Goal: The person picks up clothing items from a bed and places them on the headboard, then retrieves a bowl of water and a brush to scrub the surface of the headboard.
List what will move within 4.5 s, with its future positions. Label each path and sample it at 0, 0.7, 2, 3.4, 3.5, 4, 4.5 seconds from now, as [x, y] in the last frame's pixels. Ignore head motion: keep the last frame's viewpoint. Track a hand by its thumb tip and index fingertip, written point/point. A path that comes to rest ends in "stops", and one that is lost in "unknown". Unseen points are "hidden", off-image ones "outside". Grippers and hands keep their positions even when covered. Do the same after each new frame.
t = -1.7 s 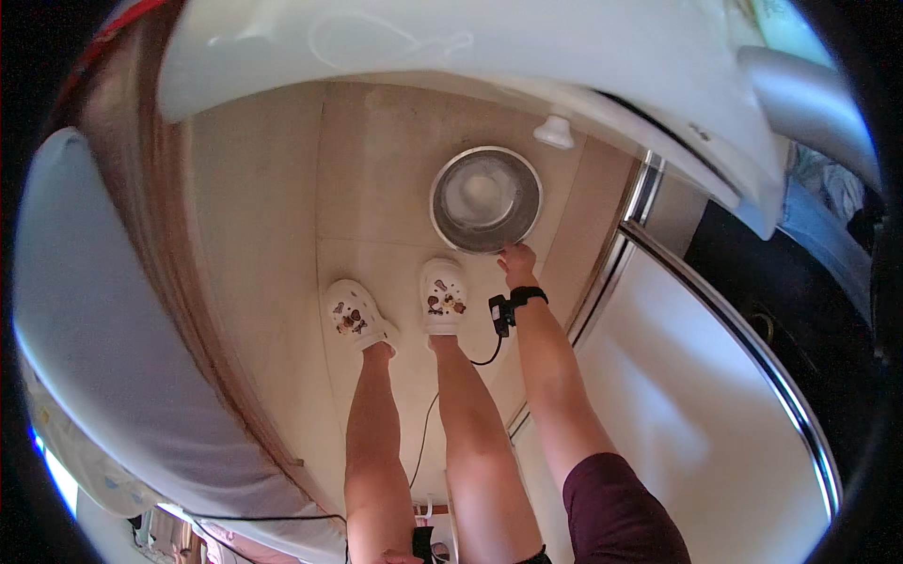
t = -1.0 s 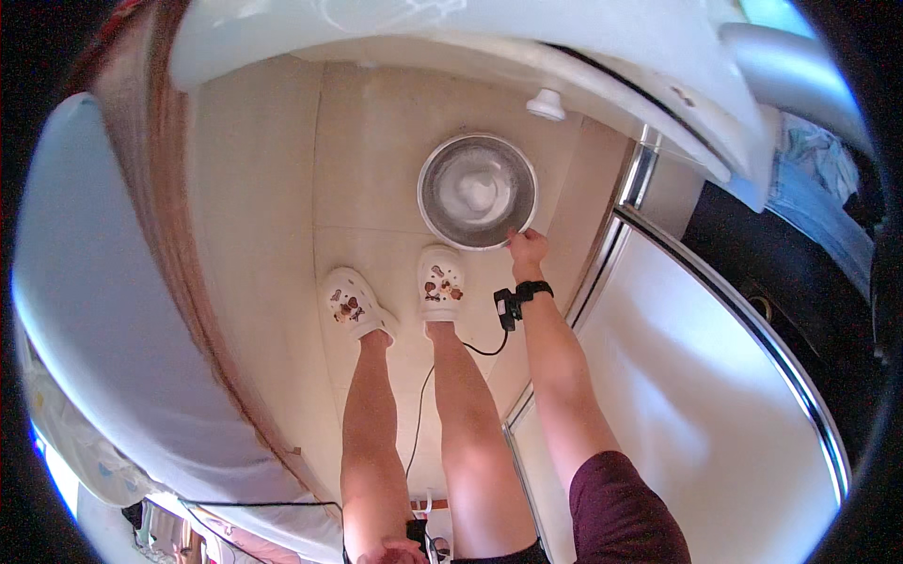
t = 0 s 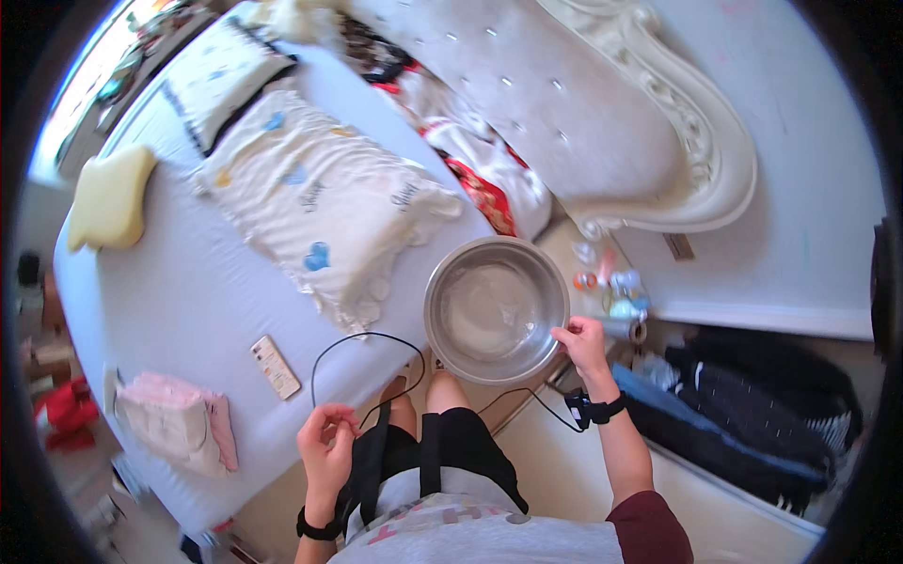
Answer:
stainless steel bowl: [497, 310] [315, 378] [200, 563] [143, 551] [138, 547] [128, 522] [108, 495]
left hand: [343, 422]/[349, 414] outside outside unknown
right hand: [554, 331]/[555, 334] [371, 338]/[370, 337] [184, 546]/[186, 543] [148, 556]/[148, 555] [144, 554]/[145, 554] [142, 545]/[143, 543] [120, 521]/[121, 519]

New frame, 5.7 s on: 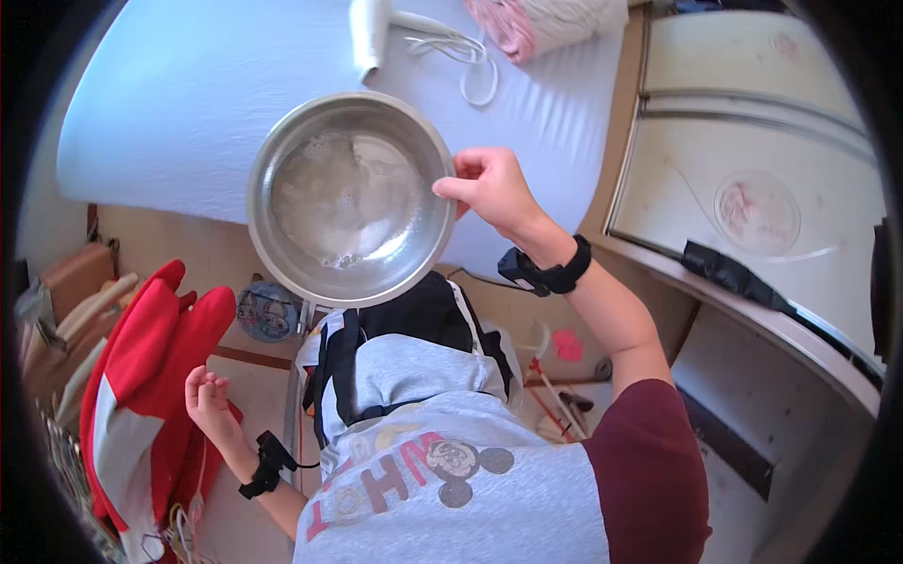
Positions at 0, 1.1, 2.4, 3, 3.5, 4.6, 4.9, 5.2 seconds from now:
stainless steel bowl: [351, 200] [165, 170] hidden hidden hidden hidden hidden hidden
left hand: [205, 378]/[199, 365] [53, 283]/[51, 272] unknown
right hand: [439, 182]/[443, 184] [214, 159]/[216, 157] unknown

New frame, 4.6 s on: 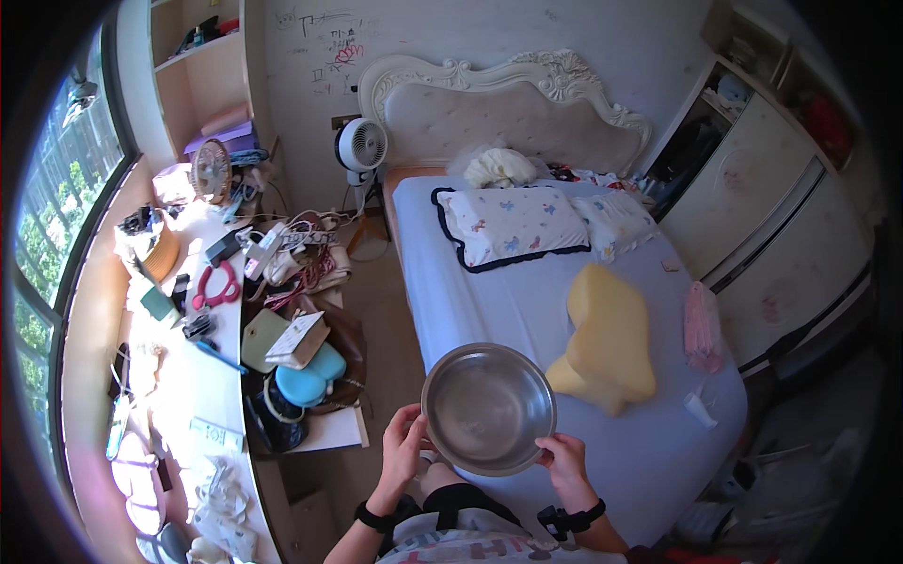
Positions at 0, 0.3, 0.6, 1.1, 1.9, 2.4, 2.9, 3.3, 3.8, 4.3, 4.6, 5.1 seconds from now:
stainless steel bowl: [488, 409] [518, 349] [560, 359] [557, 414] [561, 457] [593, 496] [584, 432] [564, 348] [539, 259] [450, 200] [407, 180] [364, 172]
left hand: [422, 415]/[427, 408] [458, 336]/[461, 338] [517, 331]/[513, 335] [519, 377]/[515, 384] [538, 438]/[532, 441] [566, 482]/[561, 485] [545, 409]/[544, 414] [520, 329]/[520, 335] [494, 252]/[496, 257] [409, 195]/[412, 200] [371, 185]/[373, 190] [338, 177]/[338, 181]
right hand: [539, 439]/[537, 441] [563, 387]/[561, 389] [592, 403]/[590, 403] [583, 456]/[578, 463] outside unknown

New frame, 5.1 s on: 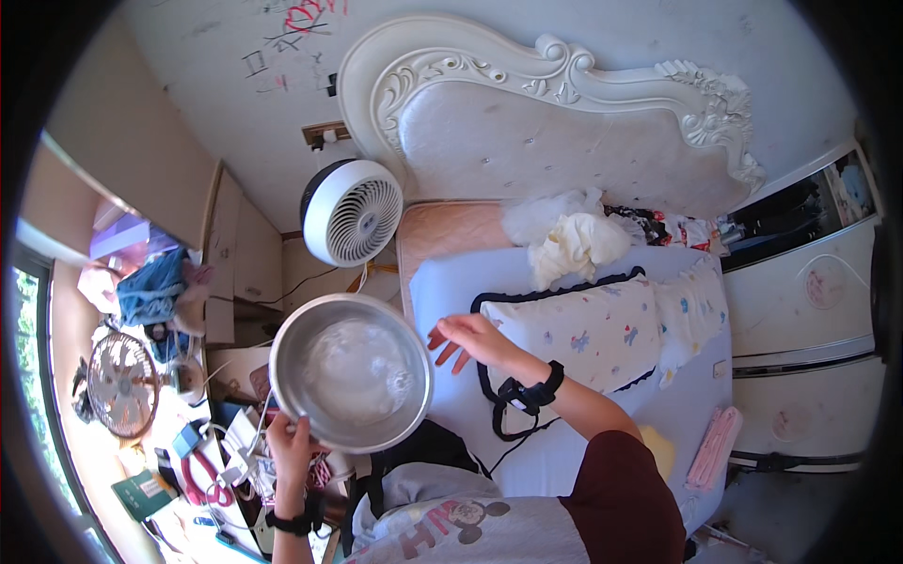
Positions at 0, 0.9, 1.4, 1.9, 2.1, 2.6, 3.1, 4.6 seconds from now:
stainless steel bowl: [351, 372] [289, 341] [270, 327] [239, 343] [253, 330] [267, 307] [279, 296] [326, 306]
cream tulle dress: [569, 240] [578, 231] [590, 170] [520, 199] [517, 232] [500, 235] [500, 238] [514, 232]
left hand: [305, 417]/[307, 413] [258, 385]/[260, 382] [247, 378]/[247, 372] [229, 392]/[220, 387] [244, 378]/[240, 372] [267, 345]/[261, 350] [278, 330]/[271, 334] [325, 334]/[315, 330]
right hand: [443, 324]/[439, 335] [626, 228]/[626, 228] [681, 138]/[676, 124] [642, 167]/[634, 161] [608, 207]/[603, 211] [531, 222]/[561, 244] [542, 209]/[566, 210] [550, 218]/[557, 207]

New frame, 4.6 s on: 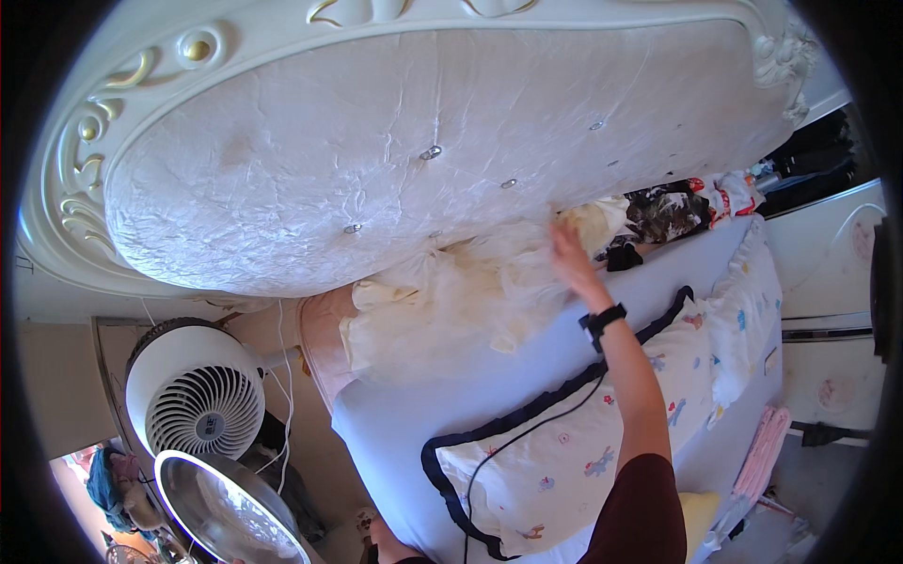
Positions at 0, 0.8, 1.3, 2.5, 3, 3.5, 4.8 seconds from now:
stainless steel bowl: [233, 517] [211, 521] [213, 525] outside hidden hidden outside
cream tulle dress: [480, 286] [460, 294] [480, 285] hidden hidden hidden hidden
left hand: [241, 563]/[234, 550] outside/[221, 553] outside/[218, 561] unknown
right hand: [535, 245]/[545, 217] [444, 293]/[452, 263] [410, 285]/[422, 256] outside outside outside outside

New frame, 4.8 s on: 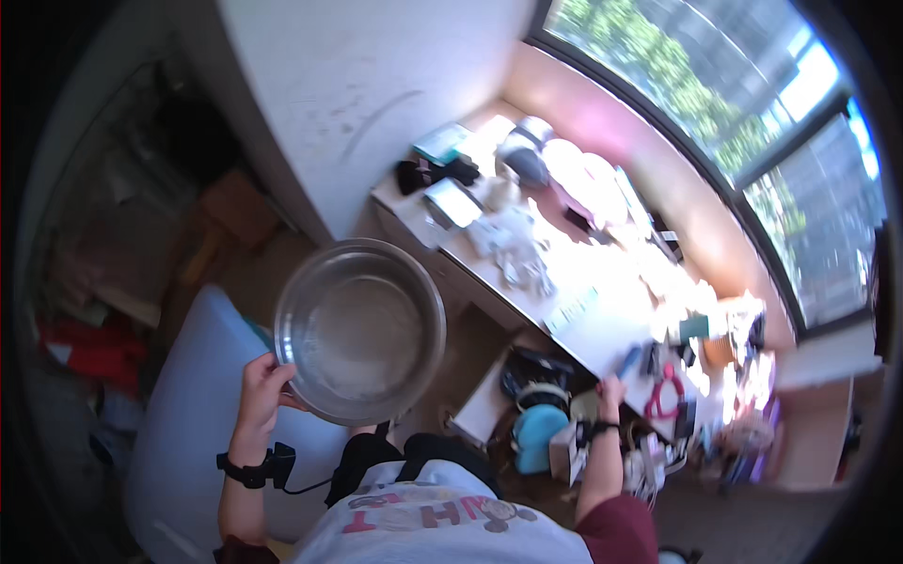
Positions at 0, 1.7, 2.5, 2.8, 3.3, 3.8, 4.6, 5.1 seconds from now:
stainless steel bowl: [360, 331] [131, 249] [113, 348] [122, 383] [126, 401] [102, 436] [94, 493] [94, 507]
blue scrub brush: [624, 368] [167, 166] [68, 325] [66, 368] [61, 422] hidden hidden hidden
left hand: [292, 365]/[299, 364] [123, 286]/[128, 285] [121, 362]/[127, 366] [129, 380]/[135, 384] [124, 380]/[130, 381] [98, 423]/[103, 424] [99, 499]/[102, 500] [97, 515]/[99, 514]
right hand: [609, 374]/[607, 378] [169, 169]/[179, 163] [70, 305]/[72, 300] [69, 350]/[70, 345] [65, 409]/[66, 405] [57, 430]/[58, 425] unknown

